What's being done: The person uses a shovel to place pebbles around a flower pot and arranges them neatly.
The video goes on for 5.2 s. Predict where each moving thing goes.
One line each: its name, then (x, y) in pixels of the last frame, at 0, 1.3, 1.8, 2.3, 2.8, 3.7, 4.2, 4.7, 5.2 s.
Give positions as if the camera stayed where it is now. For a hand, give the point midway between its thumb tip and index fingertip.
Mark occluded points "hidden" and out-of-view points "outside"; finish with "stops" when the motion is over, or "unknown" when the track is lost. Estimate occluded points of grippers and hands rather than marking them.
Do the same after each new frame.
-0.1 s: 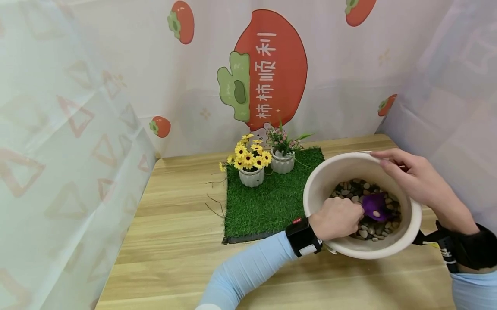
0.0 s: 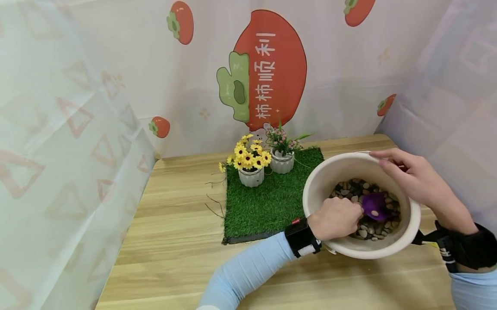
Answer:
purple shovel with pink handle: (371, 206) (356, 205) (340, 204) (318, 201) (299, 196) (255, 194) (247, 197) (242, 195) (237, 192)
small scoopful of pebbles: hidden (373, 211) (357, 208) (336, 202) (317, 195) (269, 192) (259, 192) (254, 190) (260, 189)
left hand: (352, 221) (335, 215) (319, 216) (301, 212) (281, 208) (242, 207) (236, 206) (231, 204) (225, 201)

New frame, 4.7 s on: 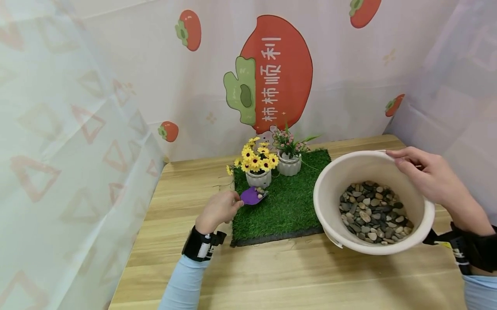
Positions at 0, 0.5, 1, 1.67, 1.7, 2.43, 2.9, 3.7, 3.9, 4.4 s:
purple shovel with pink handle: (249, 197) (245, 195) (236, 193) (234, 195) (234, 195) (269, 201) (282, 187) (316, 199) (323, 204) (342, 213)
left hand: (239, 206) (233, 204) (225, 203) (221, 206) (221, 207) (255, 210) (266, 201) (294, 210) (301, 213) (319, 219)

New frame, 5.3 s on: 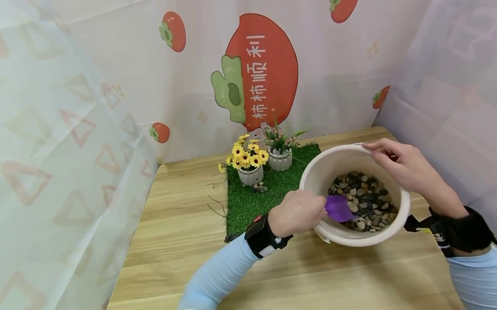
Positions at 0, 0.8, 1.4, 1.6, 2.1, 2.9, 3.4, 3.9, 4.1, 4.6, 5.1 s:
purple shovel with pink handle: (335, 208) (344, 211) (347, 207) (348, 207) (358, 205) (367, 196) (366, 199) (357, 199) (346, 198) (317, 189) (286, 187)
scoopful of gray and tan pebbles: hidden hidden (357, 203) (358, 203) (373, 203) (384, 194) (385, 199) (377, 200) (367, 198) (338, 186) (303, 183)
left hand: (318, 214) (326, 210) (328, 213) (329, 213) (340, 215) (354, 203) (352, 205) (341, 203) (330, 203) (299, 197) (269, 197)
right hand: (365, 150) (368, 150) (371, 149) (372, 148) (375, 150) (371, 150) (372, 149) (376, 149) stops

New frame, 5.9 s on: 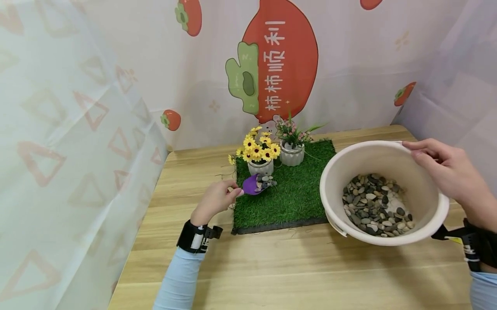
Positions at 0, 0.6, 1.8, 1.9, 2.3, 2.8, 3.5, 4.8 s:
purple shovel with pink handle: (251, 186) (243, 185) (269, 185) (269, 185) (270, 185) (274, 176) (274, 175) (282, 167)
scoopful of gray and tan pebbles: (265, 182) (255, 182) (279, 181) (279, 181) (277, 177) (276, 170) hidden hidden
left hand: (238, 193) (230, 192) (259, 192) (259, 193) (259, 190) (262, 183) (263, 181) (271, 177)

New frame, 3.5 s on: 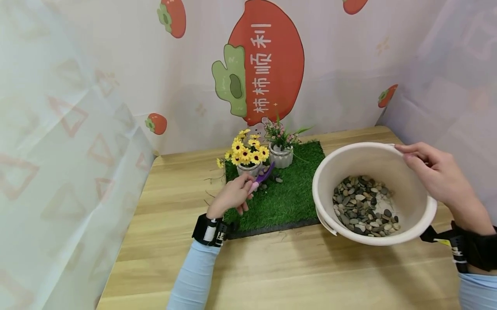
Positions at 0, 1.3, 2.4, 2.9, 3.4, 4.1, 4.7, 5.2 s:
purple shovel with pink handle: (263, 177) (271, 169) (284, 172) (299, 179) (320, 198) (335, 203) (341, 210) (341, 208)
white bucket of pebbles: (374, 194) (374, 194) (371, 195) (370, 195) (366, 196) (363, 199) (360, 201) (362, 196)
left hand: (252, 184) (260, 180) (263, 186) (276, 195) (298, 207) (316, 208) (323, 211) (326, 209)
right hand: (397, 151) (396, 151) (394, 152) (393, 152) (387, 151) (382, 153) stops

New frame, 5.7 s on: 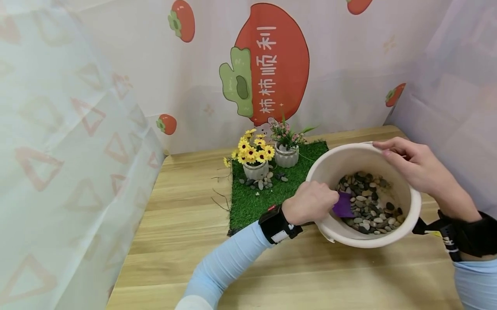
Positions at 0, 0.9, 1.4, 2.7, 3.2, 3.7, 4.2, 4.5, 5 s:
purple shovel with pink handle: (342, 205) (370, 198) (378, 197) (360, 192) (337, 184) (312, 176) (288, 169) (280, 167) (277, 168)
white bucket of pebbles: (363, 195) (370, 193) (370, 193) (373, 192) stops
scoopful of mostly tan pebbles: hidden (384, 194) (392, 193) (381, 188) (355, 181) (329, 173) (304, 163) (296, 160) (290, 164)
left hand: (324, 206) (353, 207) (365, 205) (343, 197) (318, 191) (291, 183) (267, 174) (263, 171) (262, 172)
right hand: (377, 149) (388, 148) (389, 148) (393, 147) stops

